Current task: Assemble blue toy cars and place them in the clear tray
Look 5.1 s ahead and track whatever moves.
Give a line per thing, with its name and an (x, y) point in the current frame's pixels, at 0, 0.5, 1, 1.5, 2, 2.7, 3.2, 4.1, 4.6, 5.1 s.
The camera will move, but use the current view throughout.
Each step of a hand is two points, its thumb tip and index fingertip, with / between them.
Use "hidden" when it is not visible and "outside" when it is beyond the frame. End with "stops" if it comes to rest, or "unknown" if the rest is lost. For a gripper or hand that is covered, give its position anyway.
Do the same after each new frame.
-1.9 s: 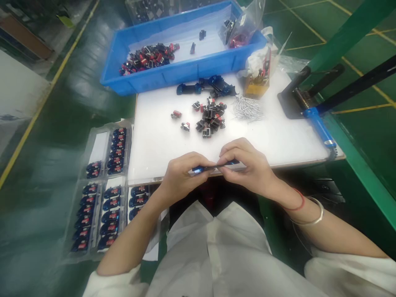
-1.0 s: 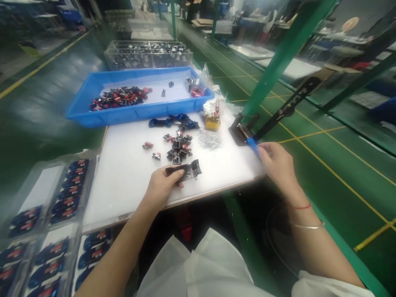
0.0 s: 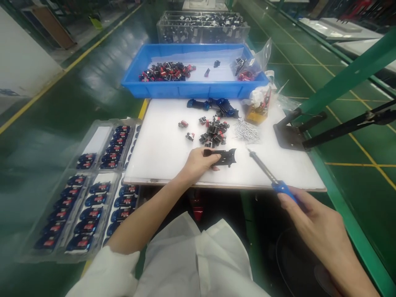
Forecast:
blue and black toy car body: (220, 157) (220, 158) (220, 158) (220, 157) (236, 176) (225, 163) (205, 158) (206, 161) (219, 159) (218, 161)
blue-handled soldering iron: (278, 186) (257, 184) (255, 183) (272, 181) (259, 158) (261, 154) (229, 131) (247, 152) (251, 155) (235, 160)
small red and black toy part: hidden hidden hidden hidden hidden hidden hidden (237, 156) (239, 160) (226, 162)
left hand: (220, 155)/(221, 156) (221, 156)/(222, 157) (221, 156)/(223, 157) (221, 156)/(221, 157) (228, 180)/(236, 183) (218, 169)/(214, 153) (201, 160)/(199, 148) (203, 163)/(201, 150) (216, 165)/(215, 150) (220, 172)/(218, 153)
right hand: (281, 194)/(278, 192) (260, 193)/(255, 186) (258, 193)/(256, 184) (273, 190)/(270, 184) (248, 164)/(244, 163) (244, 160)/(241, 159) (222, 142)/(221, 140) (241, 160)/(237, 159) (237, 161)/(236, 160) (228, 161)/(229, 164)

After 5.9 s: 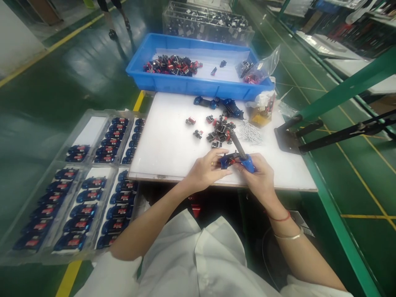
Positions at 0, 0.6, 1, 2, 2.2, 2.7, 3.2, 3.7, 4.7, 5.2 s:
blue and black toy car body: (230, 160) (231, 164) (235, 168) (236, 159) (239, 160) (235, 160) (231, 152) (224, 147) stops
blue-handled soldering iron: (246, 161) (249, 160) (254, 158) (263, 154) (265, 154) (262, 150) (260, 148) (267, 181) (262, 182) (267, 180)
left hand: (232, 175)/(229, 153) (225, 158)/(230, 155) (235, 171)/(229, 165) (240, 155)/(232, 156) (242, 158)/(235, 155) (240, 162)/(235, 153) (232, 154)/(228, 146) (225, 149)/(223, 140) stops
right hand: (236, 163)/(236, 165) (237, 164)/(235, 163) (240, 167)/(236, 167) (250, 160)/(247, 161) (253, 160)/(248, 160) (251, 158)/(247, 157) (253, 155)/(249, 154) (273, 189)/(264, 184) (267, 188)/(260, 181) (275, 189)/(268, 181)

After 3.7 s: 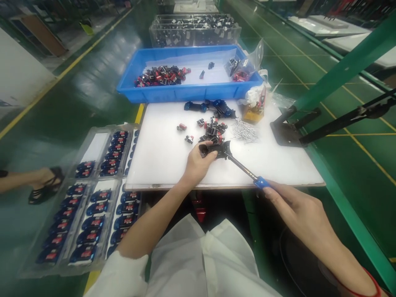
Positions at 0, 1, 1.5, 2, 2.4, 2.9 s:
blue-handled soldering iron: (260, 181) (254, 182) (259, 180) (256, 178) (255, 178) (275, 167)
right hand: (265, 190)/(258, 184) (259, 189)/(254, 182) (266, 189)/(261, 181) (262, 187)/(257, 179) (261, 186)/(255, 180) (277, 170)/(272, 180)

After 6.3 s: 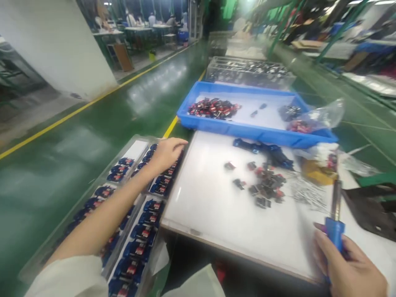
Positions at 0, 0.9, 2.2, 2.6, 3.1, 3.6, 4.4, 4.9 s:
blue-handled soldering iron: hidden (344, 227) (395, 237) outside outside stops
blue and black toy car body: (246, 146) (247, 144) (282, 219) (282, 220) (282, 222) (279, 218) (283, 219) (285, 219)
thin metal axle pin: hidden hidden hidden hidden hidden (315, 204) (329, 229) (294, 233)
left hand: (179, 146)/(185, 144) (243, 141)/(240, 134) (291, 228)/(276, 199) (288, 227)/(277, 201) (281, 226)/(277, 202) (281, 222)/(274, 199) (282, 223)/(278, 199) (280, 225)/(278, 199)

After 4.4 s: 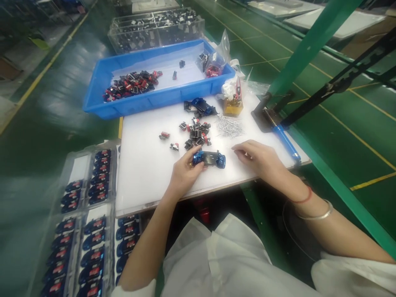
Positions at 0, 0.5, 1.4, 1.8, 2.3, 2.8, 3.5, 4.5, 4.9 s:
thin metal axle pin: (231, 148) (208, 165) stops
right hand: (237, 152)/(231, 155) (220, 167)/(208, 165) (218, 168)/(205, 169) (217, 168)/(210, 169) (218, 168)/(212, 169) (219, 168)/(211, 170) (219, 168)/(211, 169) (218, 166)/(211, 168) (215, 163)/(210, 165)

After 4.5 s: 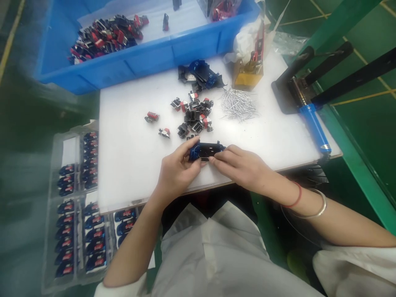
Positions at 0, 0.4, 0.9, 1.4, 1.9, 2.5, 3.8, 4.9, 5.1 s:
blue-handled soldering iron: (309, 114) (309, 114) (309, 114) (309, 114) (310, 111) (288, 179) (263, 184) (257, 158) (260, 155)
blue and black toy car body: (207, 151) (203, 151) (219, 180) (213, 172) (210, 152) (209, 154) (210, 156) (235, 180) (234, 175)
left hand: (201, 160)/(199, 137) (199, 156)/(199, 138) (214, 187)/(219, 178) (212, 175)/(213, 172) (208, 153)/(207, 154) (208, 153)/(209, 153) (209, 155)/(211, 155) (227, 191)/(237, 186) (225, 190)/(236, 182)
right hand: (219, 162)/(210, 163) (214, 160)/(208, 161) (228, 181)/(227, 186) (255, 156)/(248, 153) (306, 123)/(306, 121) (297, 193)/(284, 179) (270, 196)/(260, 184) (243, 173)/(246, 163) (247, 172)/(245, 159)

